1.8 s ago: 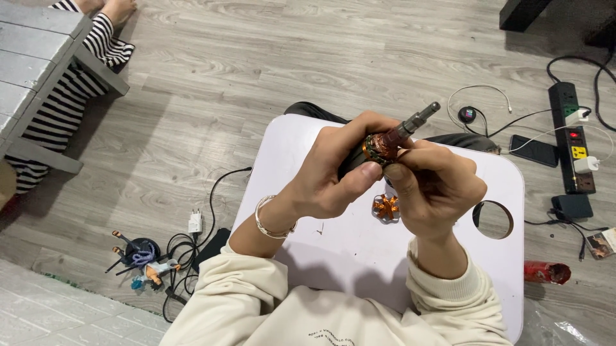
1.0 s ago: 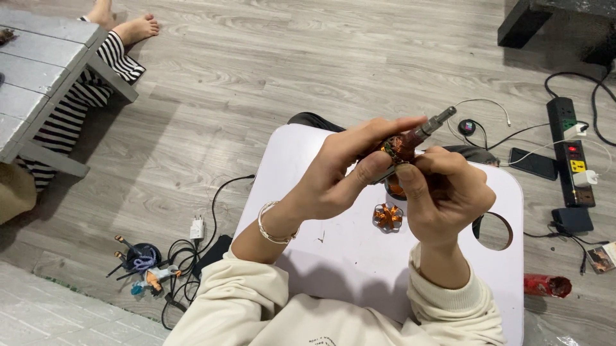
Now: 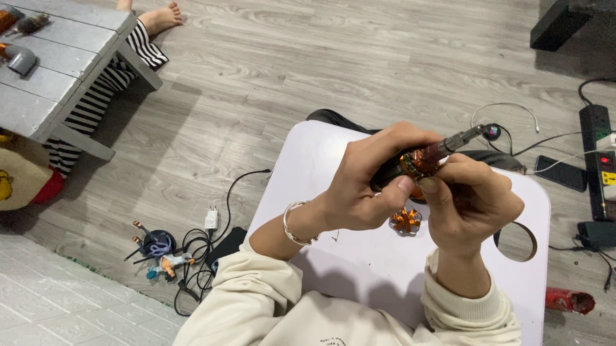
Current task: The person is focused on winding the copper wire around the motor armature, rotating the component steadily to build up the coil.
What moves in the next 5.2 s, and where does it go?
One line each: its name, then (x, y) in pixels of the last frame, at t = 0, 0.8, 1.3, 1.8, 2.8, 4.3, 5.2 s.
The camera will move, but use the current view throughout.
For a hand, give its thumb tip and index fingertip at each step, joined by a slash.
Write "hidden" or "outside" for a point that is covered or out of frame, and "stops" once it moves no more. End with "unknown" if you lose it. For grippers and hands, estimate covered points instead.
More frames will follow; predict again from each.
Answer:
motor armature with steel shaft: (417, 161) (420, 165) (421, 168) (424, 171) (427, 152) stops
small round stator with copper coils: (405, 221) (405, 221) (405, 221) (405, 221) (405, 221) (422, 223) (424, 229)
left hand: (411, 177)/(437, 144) (408, 176)/(437, 147) (406, 177)/(438, 144) (409, 178)/(444, 148) (418, 168)/(451, 115) (419, 168)/(442, 139) (414, 161)/(445, 132)

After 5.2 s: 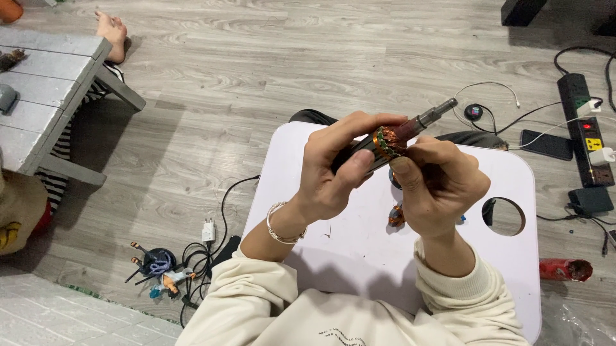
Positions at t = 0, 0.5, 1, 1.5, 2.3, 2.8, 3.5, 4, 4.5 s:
motor armature with steel shaft: (388, 143) (384, 151) (382, 147) (380, 147) (389, 134) (395, 144) (397, 129) (396, 134) (389, 132)
small round stator with copper coils: (397, 216) (391, 213) (392, 214) (393, 215) (389, 214) (389, 246) stops
left hand: (368, 152)/(398, 120) (372, 168)/(394, 133) (373, 167)/(392, 129) (370, 165)/(389, 128) (370, 148)/(399, 104) (378, 167)/(402, 106) (385, 150)/(396, 116) (375, 145)/(397, 127) (381, 145)/(397, 113)
right hand: (399, 159)/(407, 159) (397, 170)/(404, 168) (393, 168)/(401, 162) (394, 164)/(400, 161) (399, 151)/(408, 156) (409, 161)/(416, 159) (408, 144)/(417, 146) (401, 143)/(405, 150) (395, 142)/(403, 153)

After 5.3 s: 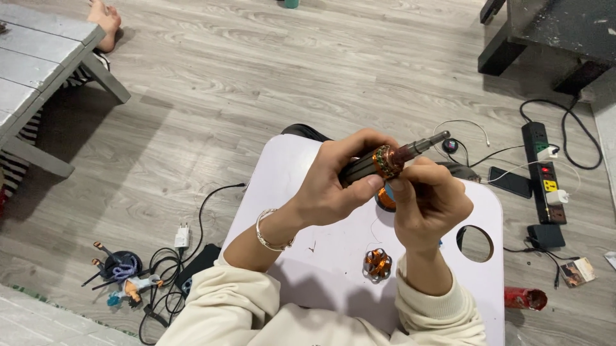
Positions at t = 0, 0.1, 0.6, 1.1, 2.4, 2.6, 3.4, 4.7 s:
motor armature with steel shaft: (387, 161) (384, 161) (392, 161) (388, 161) (387, 169) (386, 171) (390, 175) (390, 168)
left hand: (384, 176)/(403, 147) (382, 177)/(400, 147) (384, 174)/(401, 150) (376, 165)/(403, 145) (373, 184)/(399, 155) (373, 185)/(398, 156) (373, 188)/(401, 160) (377, 178)/(402, 150)
right hand: (392, 170)/(393, 179) (390, 170)/(391, 177) (404, 177)/(407, 169) (393, 169)/(395, 173) (398, 185)/(402, 179) (398, 188)/(401, 181) stops

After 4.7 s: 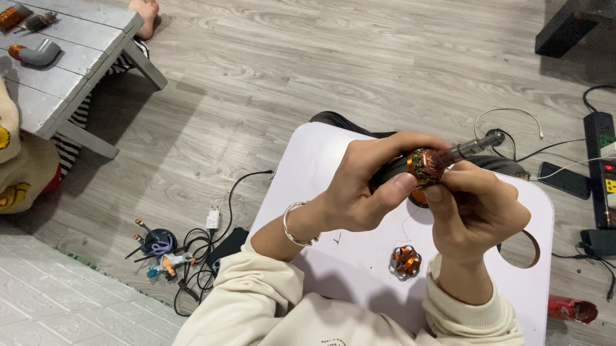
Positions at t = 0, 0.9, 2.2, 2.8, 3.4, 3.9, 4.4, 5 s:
motor armature with steel shaft: (425, 165) (420, 164) (414, 170) (414, 168) (413, 162) (427, 151) (422, 155) (422, 160)
left hand: (411, 176)/(441, 146) (405, 173)/(439, 145) (405, 185)/(440, 157) (401, 185)/(435, 159) (404, 176)/(433, 151) (410, 151)/(448, 125) (410, 163)/(443, 132) (418, 172)/(441, 140)
right hand: (434, 186)/(440, 182) (430, 182)/(436, 179) (423, 182)/(425, 184) (423, 182)/(425, 184) (424, 175)/(423, 182) (434, 168)/(434, 175) (432, 168)/(428, 175) (425, 173)/(427, 182)

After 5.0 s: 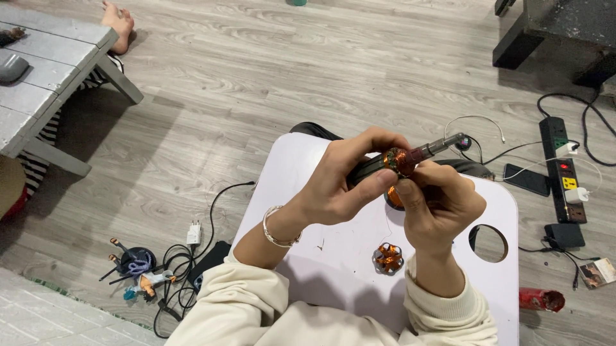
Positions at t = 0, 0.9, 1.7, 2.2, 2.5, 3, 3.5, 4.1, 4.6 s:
motor armature with steel shaft: (398, 161) (406, 157) (400, 160) (398, 164) (395, 166) (391, 171) (392, 169) (394, 161) (385, 165)
left hand: (393, 172)/(413, 142) (390, 160)/(417, 132) (393, 171)/(413, 132) (380, 158)/(415, 135) (388, 172)/(418, 140) (382, 185)/(410, 154) (385, 181)/(411, 158) (380, 165)/(415, 129) (372, 175)/(403, 150)

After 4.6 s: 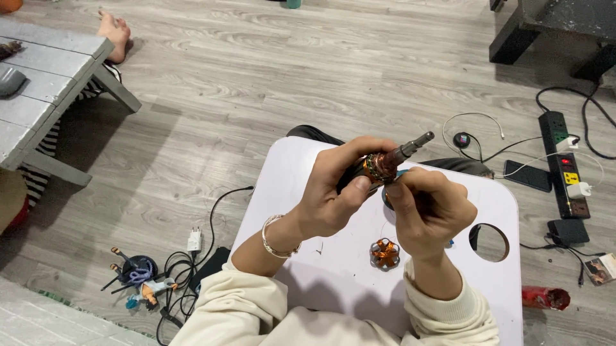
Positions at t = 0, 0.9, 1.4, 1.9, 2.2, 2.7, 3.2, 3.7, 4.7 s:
motor armature with steel shaft: (379, 167) (383, 165) (388, 156) (377, 147) (380, 153) (380, 155) (389, 148) (392, 152) (392, 154)
left hand: (366, 178)/(396, 152) (379, 175)/(400, 144) (391, 171)/(403, 141) (385, 164)/(386, 126) (377, 162)/(393, 133) (367, 160)/(390, 141) (367, 144)/(404, 128) (383, 165)/(403, 126) (375, 156)/(403, 124)
right hand: (394, 178)/(394, 189) (392, 174)/(393, 186) (434, 250)/(521, 205) (391, 170)/(409, 141) (395, 165)/(397, 167) (394, 162)/(399, 167) (400, 157)/(404, 165) (399, 164)/(402, 173) (398, 166)/(398, 176)

